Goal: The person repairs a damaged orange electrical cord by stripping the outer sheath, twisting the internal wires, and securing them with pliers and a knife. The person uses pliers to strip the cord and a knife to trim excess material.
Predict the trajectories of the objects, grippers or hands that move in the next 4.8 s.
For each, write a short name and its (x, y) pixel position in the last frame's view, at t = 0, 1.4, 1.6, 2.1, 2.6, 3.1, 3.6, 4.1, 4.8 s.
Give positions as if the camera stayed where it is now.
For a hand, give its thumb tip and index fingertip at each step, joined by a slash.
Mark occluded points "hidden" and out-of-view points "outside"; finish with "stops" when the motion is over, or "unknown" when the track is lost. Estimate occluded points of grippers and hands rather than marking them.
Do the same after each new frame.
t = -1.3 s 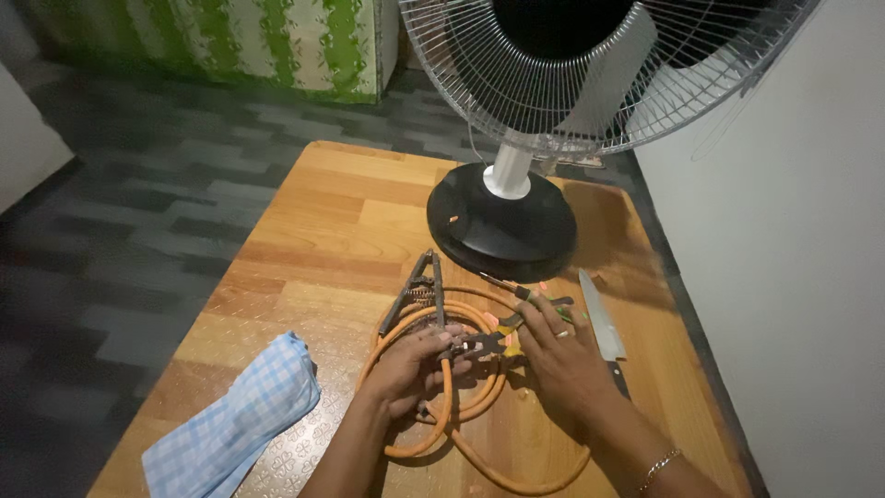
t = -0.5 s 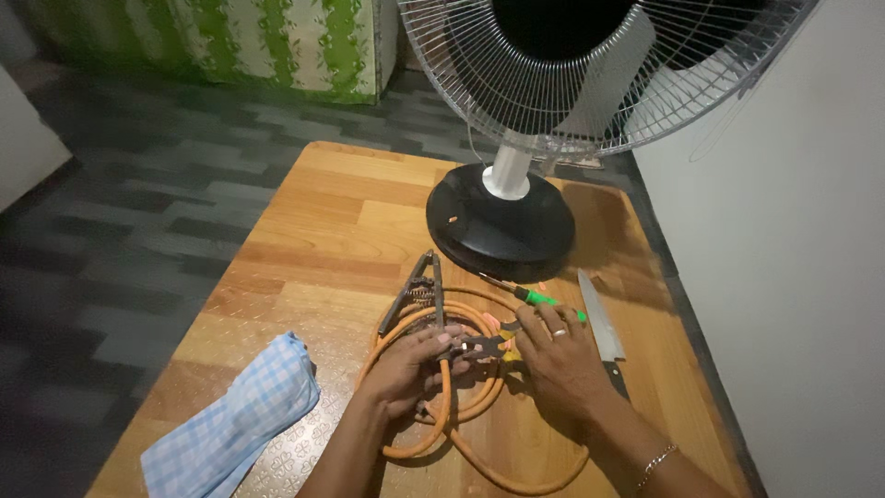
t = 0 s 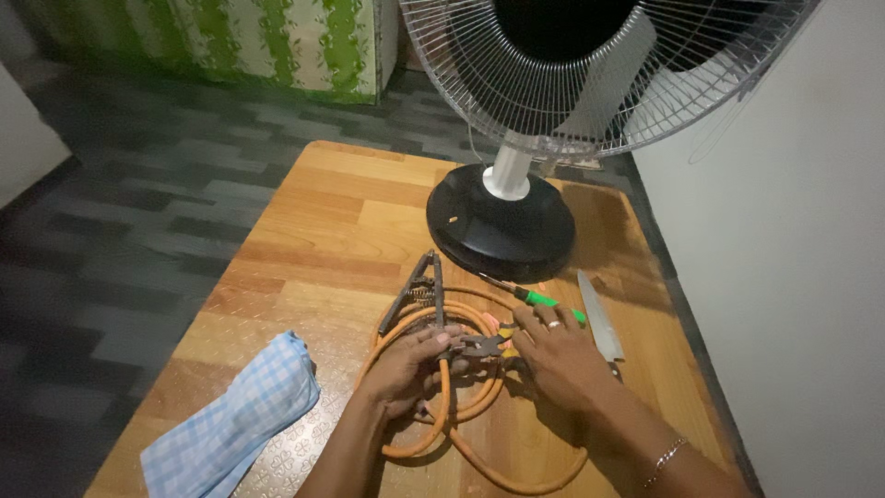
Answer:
right hand: (516, 379)/(518, 338) (543, 370)/(539, 374) (548, 373)/(550, 378) (532, 391)/(527, 393) (518, 397)/(516, 380) (520, 363)/(518, 334) (512, 383)/(516, 328) (507, 380)/(520, 347) (513, 388)/(514, 355)

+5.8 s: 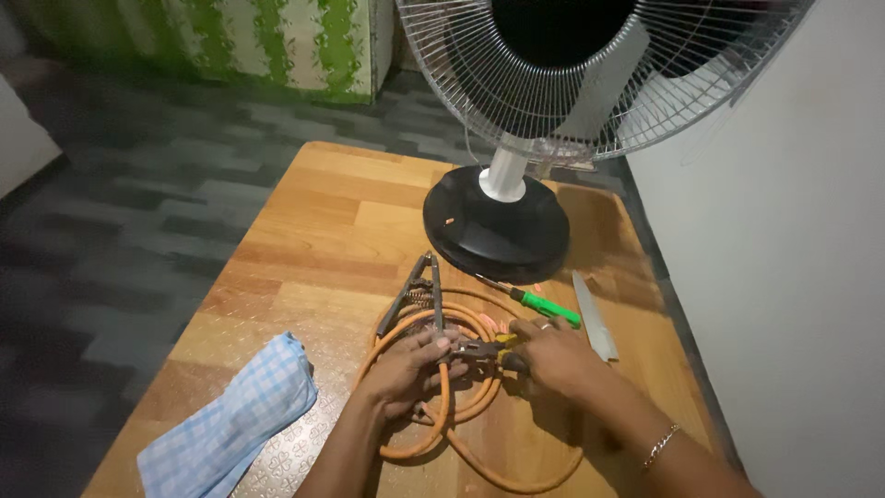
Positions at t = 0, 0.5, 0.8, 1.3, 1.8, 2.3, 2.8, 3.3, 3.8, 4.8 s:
right hand: (513, 387)/(515, 366) (525, 381)/(524, 372) (531, 378)/(524, 354) (534, 380)/(523, 374) (540, 377)/(533, 381) (538, 386)/(521, 384) (527, 370)/(520, 334) (520, 380)/(522, 339) (524, 372)/(521, 346) (517, 385)/(519, 359)

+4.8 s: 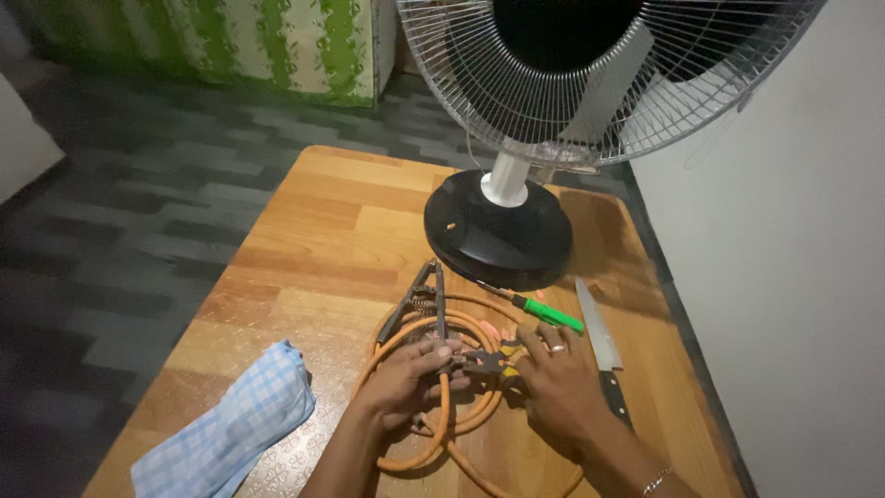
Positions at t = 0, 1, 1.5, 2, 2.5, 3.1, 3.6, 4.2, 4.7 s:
right hand: (518, 396)/(521, 369) (522, 410)/(533, 393) (540, 402)/(541, 403) (543, 400)/(540, 400) (518, 407)/(512, 374) (532, 381)/(525, 350) (533, 379)/(527, 348) (527, 378)/(525, 345) (521, 386)/(525, 353)

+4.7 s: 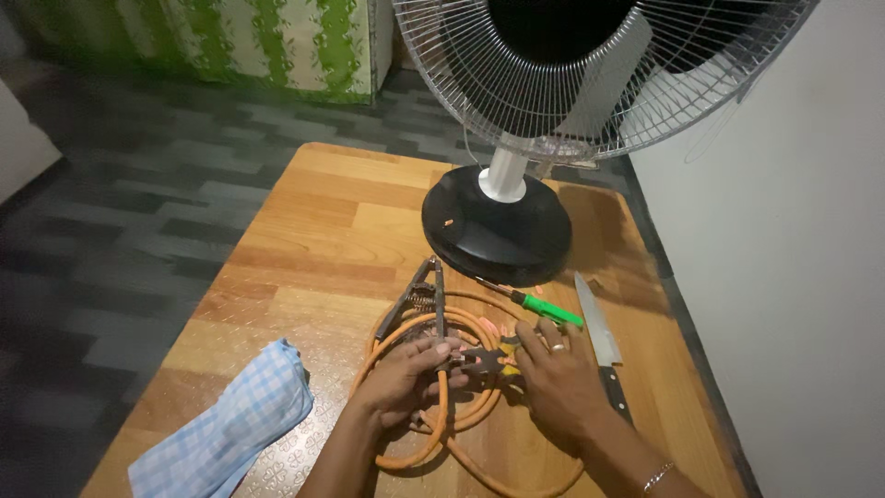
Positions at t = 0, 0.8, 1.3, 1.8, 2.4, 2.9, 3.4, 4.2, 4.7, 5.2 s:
right hand: (520, 383)/(524, 349) (514, 403)/(514, 366) (534, 394)/(523, 372) (536, 397)/(528, 397) (532, 409)/(526, 410) (536, 402)/(521, 400) (516, 395)/(515, 358) (511, 398)/(507, 358) (521, 391)/(518, 371) (518, 399)/(519, 374)

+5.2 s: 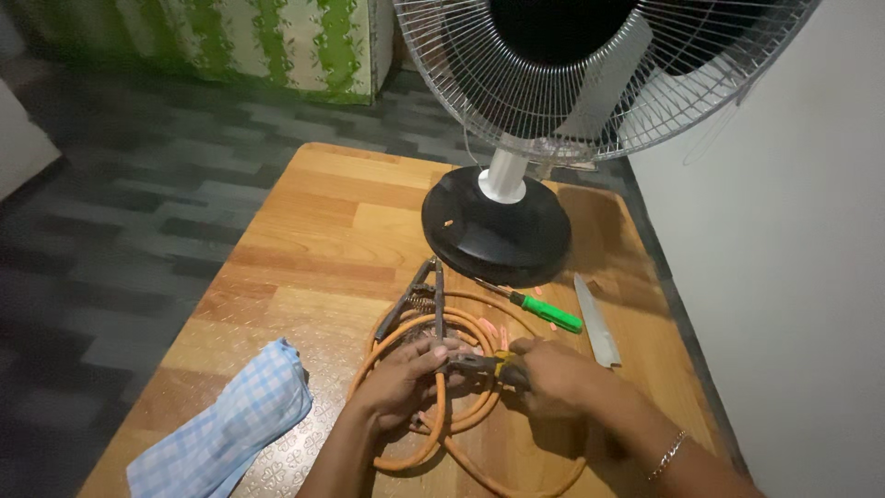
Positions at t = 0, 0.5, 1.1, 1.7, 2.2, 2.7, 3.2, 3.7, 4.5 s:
yellow and black pliers: (501, 367) (504, 372) (505, 375) (509, 350) (504, 355) (518, 362) stops
metal spring clamp: (422, 303) (424, 305) (424, 302) (425, 296) (422, 295) (415, 298) (411, 299) (410, 301) (402, 287)
left hand: (445, 347)/(459, 341) (447, 350)/(460, 342) (449, 352)/(460, 347) (455, 350)/(463, 349) (450, 345)/(460, 343) (448, 344)/(458, 339) (447, 338)/(457, 336) (446, 341)/(457, 339) (423, 329)/(453, 329)
right hand: (518, 401)/(519, 376) (542, 393)/(535, 396) (533, 409)/(536, 413) (503, 361)/(526, 362) (489, 366)/(516, 363) (438, 393)/(454, 405) (444, 385)/(448, 385) (443, 383)/(446, 403) (446, 391)/(442, 385)

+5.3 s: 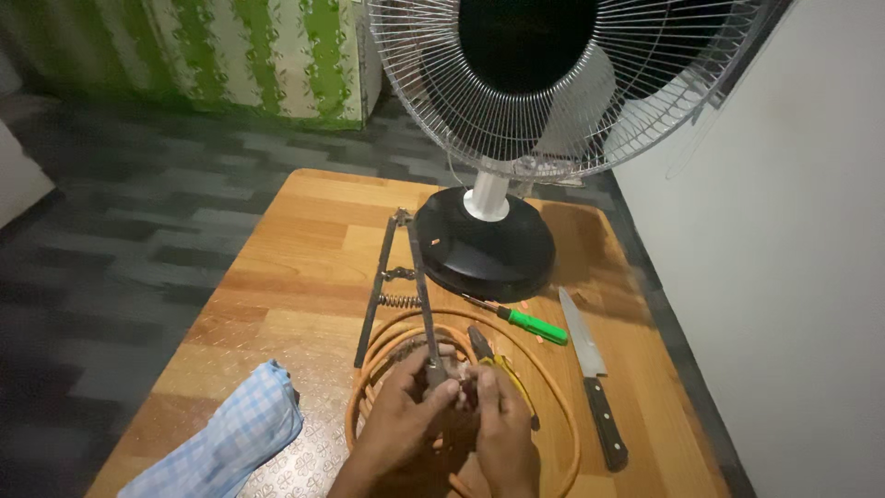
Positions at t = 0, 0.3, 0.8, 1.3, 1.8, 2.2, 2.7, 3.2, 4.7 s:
metal spring clamp: (400, 300) (406, 297) (488, 316) (511, 337) (514, 351) (520, 356) stops
coiled orange cord: (440, 401) (445, 400) (422, 388) (419, 385) (408, 378) (407, 382) (408, 386) (406, 392) (406, 396)
left hand: (455, 386)/(453, 353) (452, 379)/(447, 351) (472, 395)/(470, 358) (463, 400)/(454, 372) (459, 403)/(456, 387) (473, 413)/(468, 388) (473, 418)/(465, 393) (482, 425)/(470, 398) (481, 434)/(474, 404)
right hand: (488, 374)/(464, 376) (487, 350)/(470, 337) (460, 341)/(469, 335) (518, 358)/(490, 326) (524, 376)/(491, 339) (525, 352)/(488, 334) (512, 346)/(490, 335) (500, 342)/(489, 343) (498, 345)/(490, 349)

